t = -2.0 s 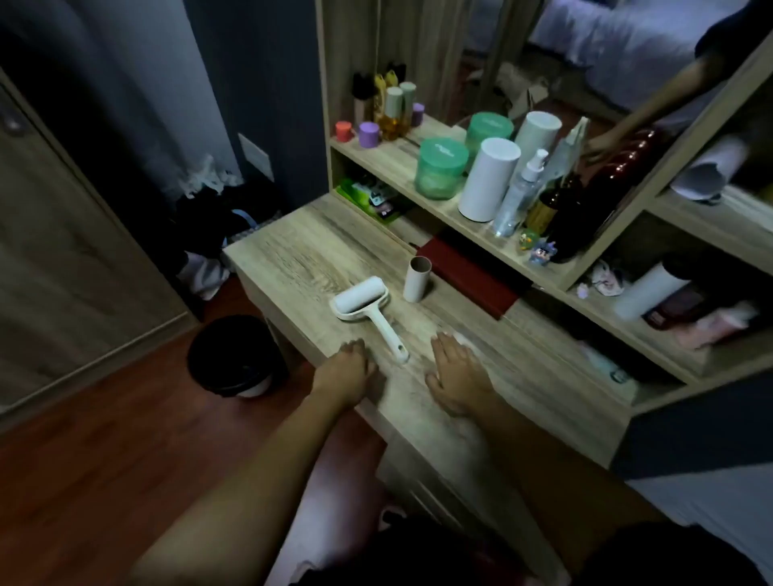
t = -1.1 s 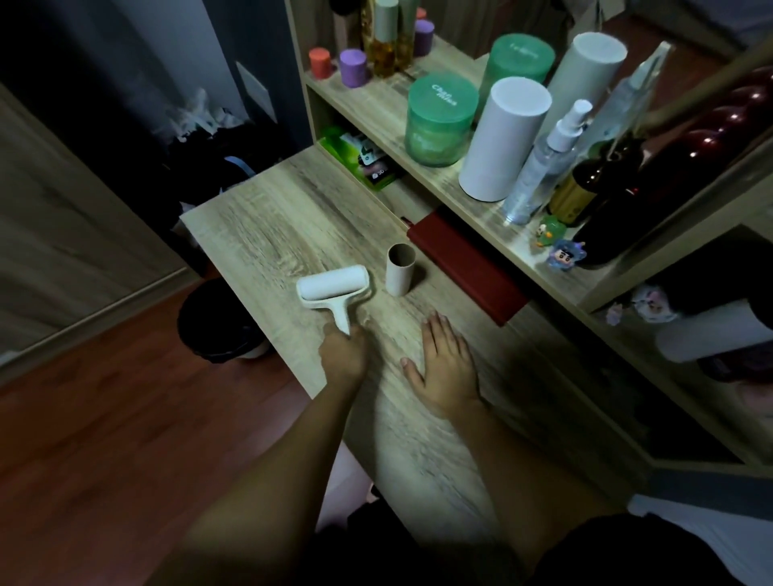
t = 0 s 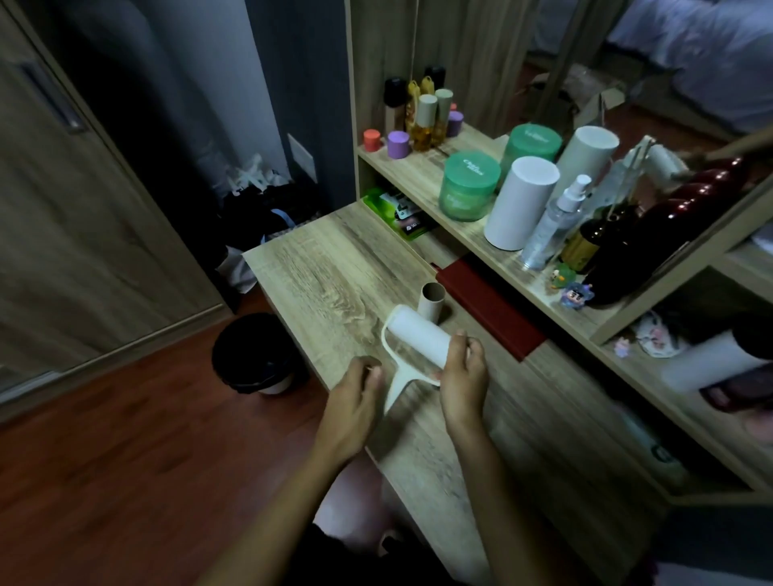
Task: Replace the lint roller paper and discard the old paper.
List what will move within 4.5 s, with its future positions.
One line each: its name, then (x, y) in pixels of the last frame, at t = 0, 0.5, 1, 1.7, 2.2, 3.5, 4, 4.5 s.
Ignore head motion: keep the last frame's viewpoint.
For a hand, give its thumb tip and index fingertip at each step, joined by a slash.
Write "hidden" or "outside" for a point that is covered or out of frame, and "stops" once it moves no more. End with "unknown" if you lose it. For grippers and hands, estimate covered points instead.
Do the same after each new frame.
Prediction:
white lint roller handle: (402, 377) (423, 418) (436, 416) (429, 417) (436, 426) (462, 403) (484, 411) (455, 421)
white lint paper roll: (422, 335) (427, 361) (438, 353) (441, 348) (445, 349) (423, 340) (390, 339) (391, 344)
round white end cap: hidden hidden hidden hidden hidden (468, 330) (416, 314) (419, 324)
round white end cap: hidden (390, 353) (395, 349) (403, 336) (408, 332) hidden hidden hidden
left hand: (383, 367)/(382, 371) (411, 366)/(395, 336) (429, 368)/(399, 343) (421, 347)/(410, 308) (418, 342)/(403, 322) (392, 343)/(381, 333) (363, 349)/(359, 351) (362, 351)/(353, 355)
right hand: (457, 332)/(446, 335) (468, 344)/(451, 348) (481, 334)/(461, 339) (487, 342)/(466, 342) (491, 347)/(469, 347) (480, 325)/(459, 303) (498, 337)/(483, 317) (460, 366)/(455, 369)

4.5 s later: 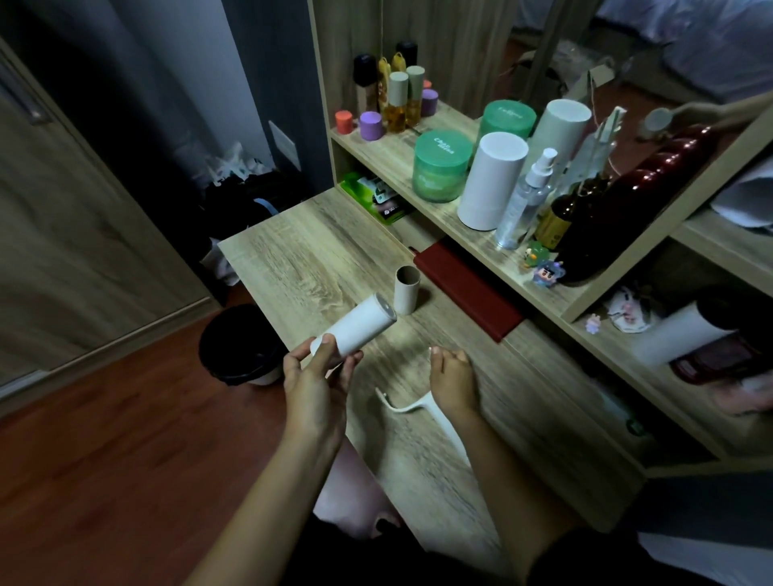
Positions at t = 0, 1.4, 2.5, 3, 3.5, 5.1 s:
white lint paper roll: (356, 329) (335, 344) (419, 342) (448, 317) (388, 305) (263, 360)
round white end cap: (385, 307) (397, 345) hidden (398, 342) stops
round white end cap: hidden (289, 356) (353, 328) (367, 359) (359, 356) (359, 356)
left hand: (329, 336)/(319, 341) (306, 348)/(292, 347) (353, 331)/(355, 324) (378, 378)/(372, 353) (307, 309)/(301, 298) unknown
right hand: (436, 349)/(433, 353) (398, 341)/(396, 328) (411, 343)/(429, 335) (464, 305)/(441, 315) (387, 290)/(375, 297) (234, 346)/(254, 346)

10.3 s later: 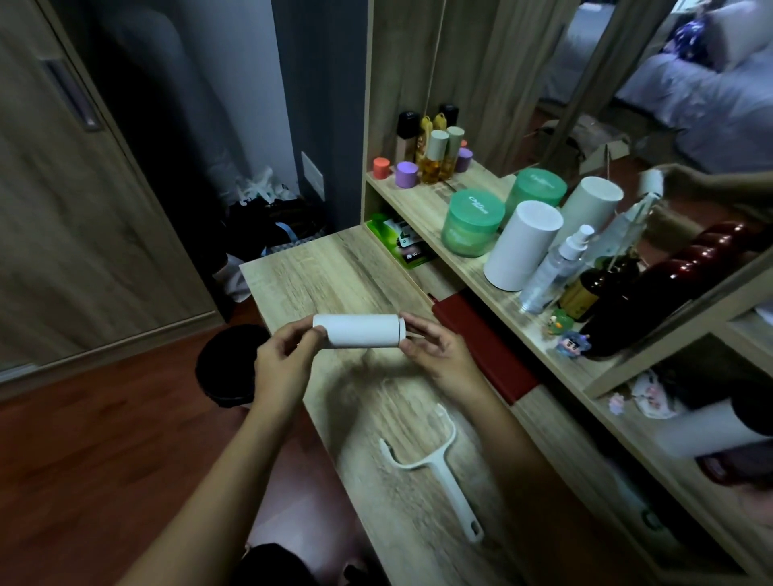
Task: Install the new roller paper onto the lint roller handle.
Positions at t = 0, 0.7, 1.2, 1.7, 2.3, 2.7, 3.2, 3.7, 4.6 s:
white lint roller handle: (437, 462) (437, 462) (437, 462) (437, 462) (427, 434) (432, 379) (421, 378) (405, 375) (394, 362)
white lint paper roll: (358, 330) (364, 336) (365, 325) (374, 328) (372, 340) (376, 365) (376, 359) (368, 336) (359, 323)
round white end cap: (401, 330) (406, 337) (407, 331) (407, 326) (400, 343) (387, 404) (379, 401) hidden hidden
left hand: (317, 327)/(320, 316) (329, 334)/(327, 324) (330, 320)/(331, 318) (350, 319)/(337, 323) (348, 328)/(349, 332) (367, 340)/(366, 333) (374, 336)/(375, 324) (390, 360)/(373, 308) (374, 344)/(353, 305)
right hand: (401, 349)/(401, 318) (404, 351)/(404, 323) (398, 336)/(406, 313) (432, 371)/(451, 353) (447, 385)/(436, 398) (431, 325)/(417, 342) (420, 320)/(413, 336) (417, 308)/(411, 317) (411, 342)/(395, 361)

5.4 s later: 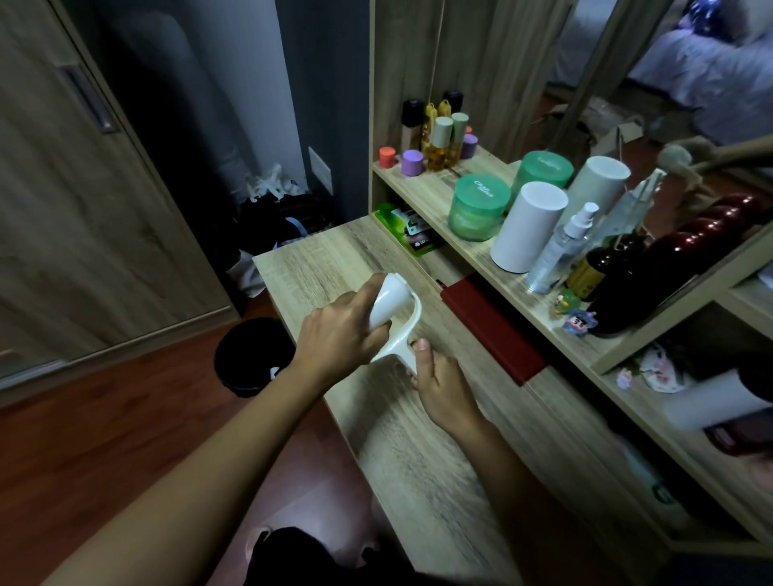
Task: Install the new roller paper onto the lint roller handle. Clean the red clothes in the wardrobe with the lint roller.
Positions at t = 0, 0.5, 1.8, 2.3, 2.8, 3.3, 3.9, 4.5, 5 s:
white lint roller handle: (402, 347) (414, 317) (1, 112) (81, 45) (86, 34) outside outside outside outside
white lint paper roll: (385, 302) (401, 269) (27, 90) (95, 37) (101, 28) (6, 10) outside outside outside
wooden sliding wardrobe door: (94, 217) (94, 217) (94, 217) outside outside outside outside outside outside
left hand: (386, 323)/(383, 266) (376, 314)/(377, 290) outside (84, 124)/(89, 114) (90, 126)/(84, 128) outside outside outside outside
right hand: (417, 340)/(397, 364) (433, 314)/(411, 344) (40, 131)/(53, 155) (103, 65)/(109, 82) (107, 58)/(114, 76) (16, 46)/(27, 67) outside outside outside

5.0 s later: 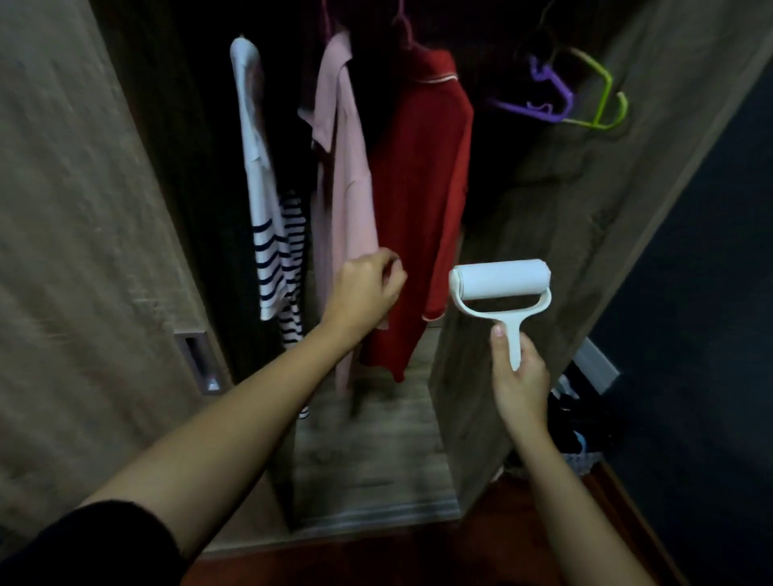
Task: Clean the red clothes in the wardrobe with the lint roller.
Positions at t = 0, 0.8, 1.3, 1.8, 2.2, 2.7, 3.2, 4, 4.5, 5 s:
white lint roller handle: (512, 323) (449, 217) (365, 167) (352, 147) (327, 337) (321, 259) (342, 206) (384, 178) (390, 176) (365, 306)
white lint paper roll: (501, 279) (428, 184) (334, 126) (327, 106) (306, 331) (301, 231) (322, 176) (366, 156) (373, 154) (348, 297)
red polo shirt: (419, 205) (352, 234) (334, 216) (313, 206) (307, 199) (309, 183) (308, 168) (307, 185) (305, 194) (314, 191)
left hand: (401, 261)/(398, 262) (242, 196)/(230, 201) (193, 162)/(191, 172) (190, 158)/(198, 170) (186, 161)/(194, 174) (184, 161)/(195, 175) (185, 160)/(192, 171) (186, 156)/(200, 165) (183, 161)/(203, 162) (189, 159)/(212, 160)
right hand: (498, 328)/(493, 357) (443, 230)/(437, 232) (359, 175)/(353, 191) (353, 157)/(346, 169) (324, 339)/(332, 348) (320, 287)/(321, 278) (348, 225)/(342, 235) (394, 194)/(385, 207) (403, 181)/(392, 195) (371, 294)/(371, 310)

